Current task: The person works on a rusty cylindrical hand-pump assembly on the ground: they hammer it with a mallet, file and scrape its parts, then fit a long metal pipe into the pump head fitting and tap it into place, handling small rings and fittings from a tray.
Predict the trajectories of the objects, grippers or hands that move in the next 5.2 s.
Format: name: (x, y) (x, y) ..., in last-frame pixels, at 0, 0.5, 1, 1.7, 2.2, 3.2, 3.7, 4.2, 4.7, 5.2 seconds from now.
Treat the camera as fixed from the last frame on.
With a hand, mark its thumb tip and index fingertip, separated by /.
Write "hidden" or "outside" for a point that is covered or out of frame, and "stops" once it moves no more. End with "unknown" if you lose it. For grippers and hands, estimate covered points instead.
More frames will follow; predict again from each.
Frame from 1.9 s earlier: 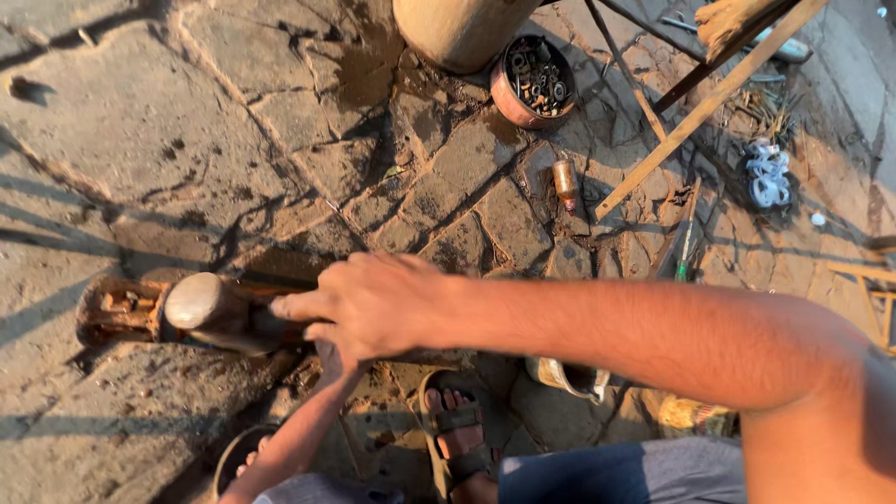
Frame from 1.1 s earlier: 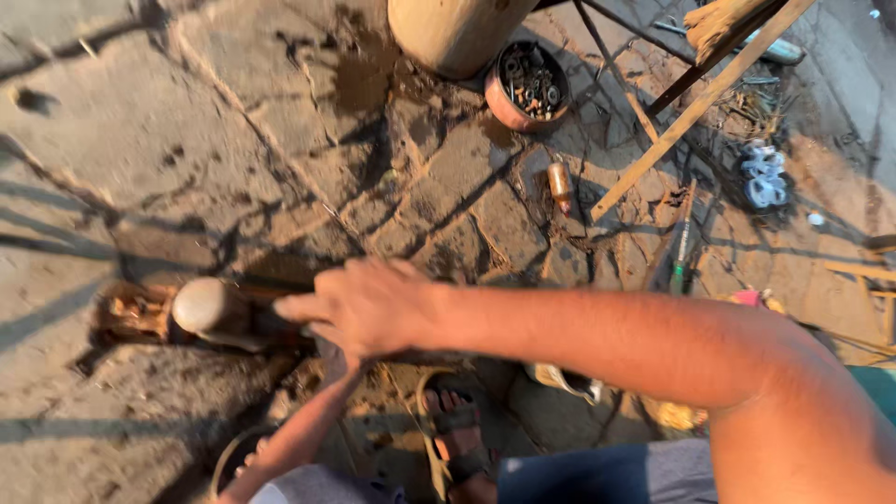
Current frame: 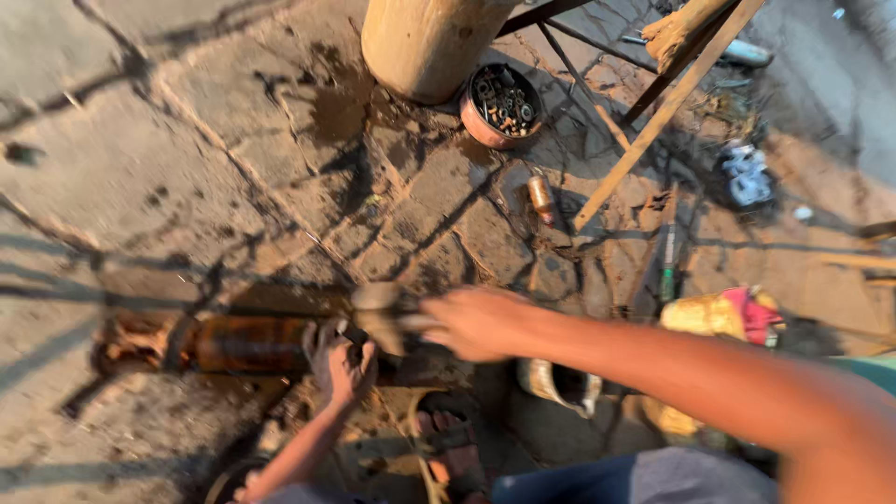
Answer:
rusty cylindrical pump assembly with shaft: (266, 346) (266, 346) (266, 346) (214, 335) (373, 264) (795, 340) (833, 358) (854, 358) (633, 243) (602, 217)
short-handled metal mallet: (392, 318) hidden hidden (535, 455) hidden hidden hidden hidden hidden hidden
flat metal file: (343, 330) (347, 403) (414, 378) (542, 379) (588, 385) (574, 446) (590, 432) (581, 405) (616, 358) (551, 389)
left hand: (378, 316)/(374, 321) (362, 366)/(341, 405) (332, 349)/(337, 371) (193, 308)/(190, 292) (472, 289)/(357, 193) outside/(841, 207) outside/(878, 270) outside/(858, 256) (571, 428)/(586, 298) (573, 384)/(565, 291)
right hand: (446, 349)/(443, 324) (525, 457)/(539, 441) (432, 395)/(431, 404) (534, 411)/(521, 360) (590, 402)/(576, 379) (573, 451)/(549, 442) (546, 410)/(555, 392) (542, 380)/(552, 371) (573, 372)/(573, 371) (554, 403)/(536, 387)

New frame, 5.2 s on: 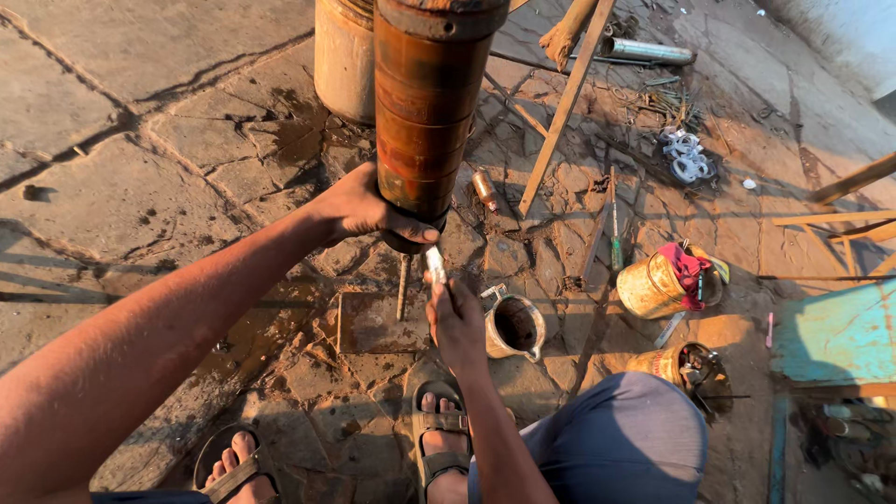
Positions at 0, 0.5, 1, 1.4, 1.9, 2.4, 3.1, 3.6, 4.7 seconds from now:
rusty cylindrical pump assembly with shaft: (424, 119) (460, 133) (466, 137) (467, 146) (472, 130) (473, 136) (473, 140) (470, 136) (478, 128)
flat metal file: (437, 273) (457, 279) (452, 282) (455, 283) (459, 284) (459, 284) (446, 292) (451, 295) (445, 288)
left hand: (421, 238)/(422, 186) (435, 246)/(447, 209) (439, 249)/(450, 216) (437, 247)/(448, 208) (438, 250)/(443, 219) (436, 253)/(453, 214) (438, 256)/(457, 209) (445, 248)/(461, 202) (439, 252)/(453, 208)
right hand: (438, 282)/(427, 276) (462, 289)/(455, 285) (457, 292)/(464, 284) (457, 290)/(453, 287) (452, 295)/(452, 289) (453, 297)/(458, 299) (451, 302)/(455, 298) (448, 301)/(451, 305) (440, 299)/(446, 297)

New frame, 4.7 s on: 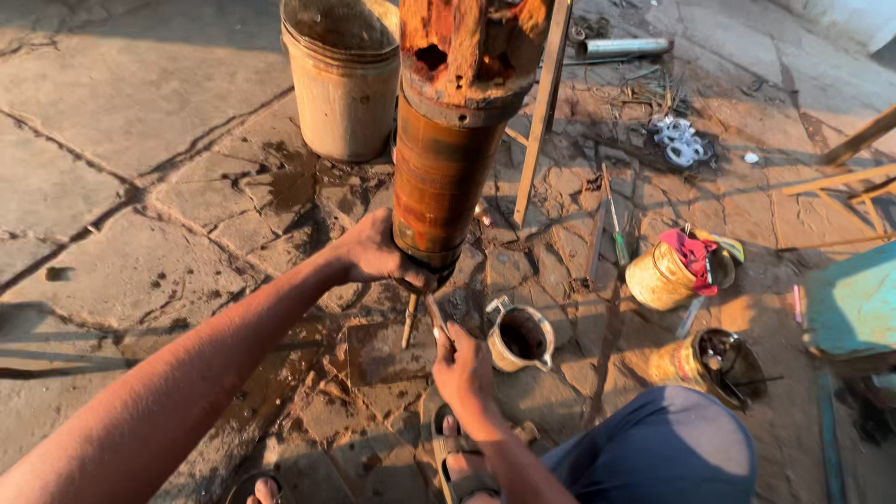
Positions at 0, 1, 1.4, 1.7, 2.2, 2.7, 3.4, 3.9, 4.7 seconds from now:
rusty cylindrical pump assembly with shaft: (444, 161) (444, 171) (433, 167) (441, 177) (455, 190) (451, 199) (452, 208) (439, 197) (445, 205)
flat metal file: (437, 316) (425, 325) (429, 322) (431, 324) (439, 325) (436, 329) (425, 341) (426, 340) (434, 345)
left hand: (423, 284)/(433, 239) (421, 283)/(433, 237) (415, 274)/(425, 241) (419, 282)/(430, 238) (414, 297)/(438, 245) (409, 301)/(439, 248) (408, 303)/(444, 250) (409, 298)/(432, 226) (412, 306)/(443, 219)
right hand: (433, 328)/(440, 325) (422, 330)/(426, 327) (423, 334)/(429, 337) (423, 334)/(430, 344) (427, 330)/(433, 327) (427, 328)/(437, 338) (415, 337)/(428, 339) stops

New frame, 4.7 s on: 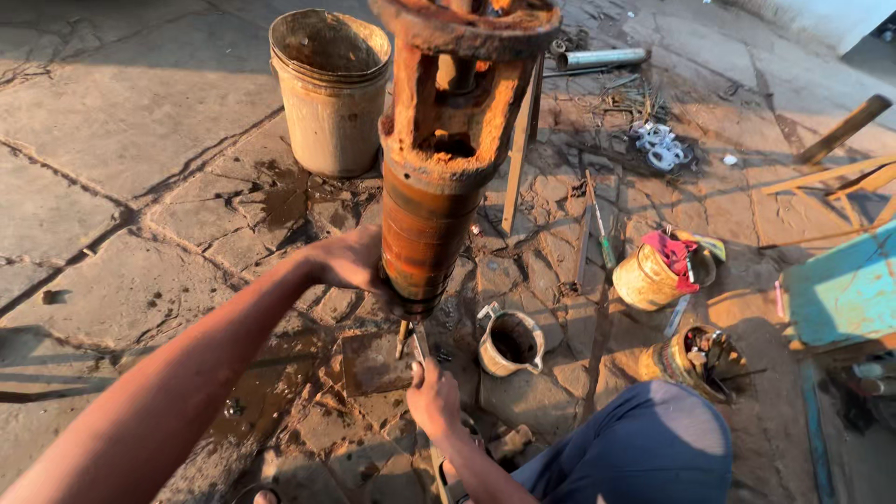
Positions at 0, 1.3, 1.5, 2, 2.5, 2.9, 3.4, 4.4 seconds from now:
rusty cylindrical pump assembly with shaft: (427, 217) (420, 190) (422, 189) (425, 189) (425, 192) (442, 200) (443, 203) (437, 207)
flat metal file: (423, 347) (412, 336) (410, 339) (410, 339) (361, 378) (413, 346) (424, 341) (402, 347)
left hand: (400, 310)/(426, 229) (450, 230)/(410, 166) (451, 231)/(410, 166) (451, 232)/(412, 164) (449, 234)/(416, 163) (460, 249)/(437, 167) (463, 256)/(440, 167) (454, 259)/(432, 167)
right hand: (406, 344)/(418, 337) (397, 339)/(410, 332) (392, 340)/(404, 339) (389, 341)/(399, 340) (358, 376)/(369, 381) (405, 353)/(408, 357) (406, 342)/(416, 341) (389, 338)/(401, 341)

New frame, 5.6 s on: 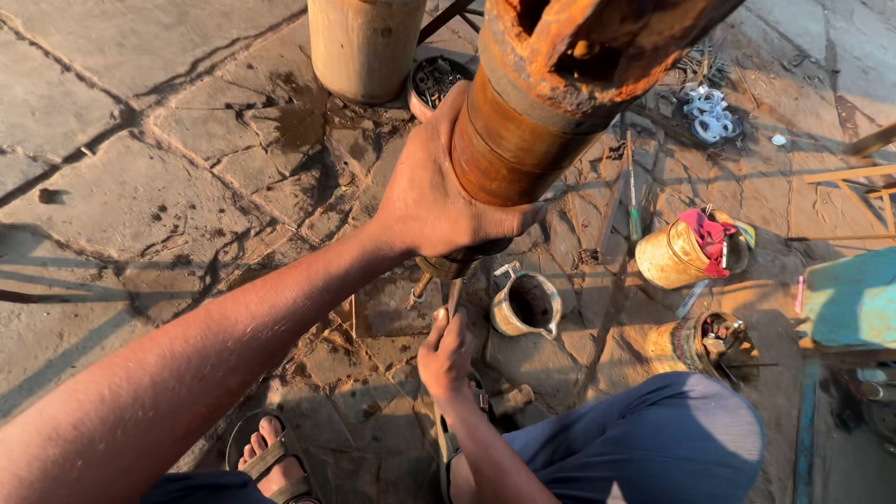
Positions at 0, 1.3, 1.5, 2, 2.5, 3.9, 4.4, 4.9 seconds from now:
rusty cylindrical pump assembly with shaft: (515, 151) (495, 166) (496, 164) (492, 173) (490, 181) hidden (96, 52) (345, 77)
flat metal file: (452, 301) (463, 295) (440, 310) (419, 313) (438, 310) (401, 340) (430, 338) (458, 336)
wooden block: (395, 308) (395, 308) (395, 308) (395, 308) (395, 308) (395, 354) (394, 341) (392, 317)
left hand: (530, 216)/(505, 100) (523, 230)/(494, 92) (525, 228)/(496, 89) (522, 233)/(489, 101) (523, 244)/(489, 106) unknown
right hand: (425, 296)/(433, 305) (436, 291)/(451, 295) (424, 297)/(431, 307) (416, 312)/(423, 308) (423, 292)/(432, 297) (400, 332)/(429, 333) (360, 366)/(413, 335) (416, 323)/(420, 340)

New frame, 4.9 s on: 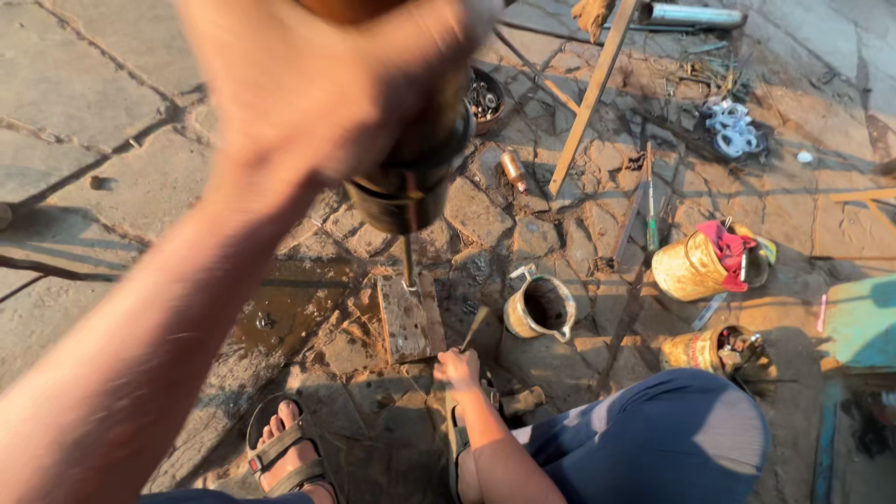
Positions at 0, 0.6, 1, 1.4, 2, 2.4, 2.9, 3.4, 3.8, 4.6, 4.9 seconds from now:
rusty cylindrical pump assembly with shaft: (385, 63) (498, 53) (522, 59) (526, 55) (371, 67) (101, 141) (267, 251) (291, 247) (288, 231) (293, 228) (292, 223)
flat metal file: (473, 333) (441, 317) (429, 321) (438, 317) (490, 318) hidden hidden hidden hidden hidden hidden
left hand: (442, 52)/outside (555, 80)/outside (569, 98)/outside (596, 97)/outside (390, 69)/outside (49, 99)/(18, 80) (221, 238)/(259, 216) (261, 257)/(330, 246) (331, 237)/(258, 208) (341, 234)/(281, 195) (342, 226)/(271, 201)
right hand: (433, 319)/(436, 335) (428, 303)/(439, 313) (427, 297)/(435, 299) (427, 305)/(432, 323) (479, 305)/(505, 300) (506, 248)/(483, 227) (574, 6)/(555, 7) (271, 55)/(272, 54) (272, 62)/(267, 57) (313, 110)/(293, 74) (302, 88)/(284, 68)

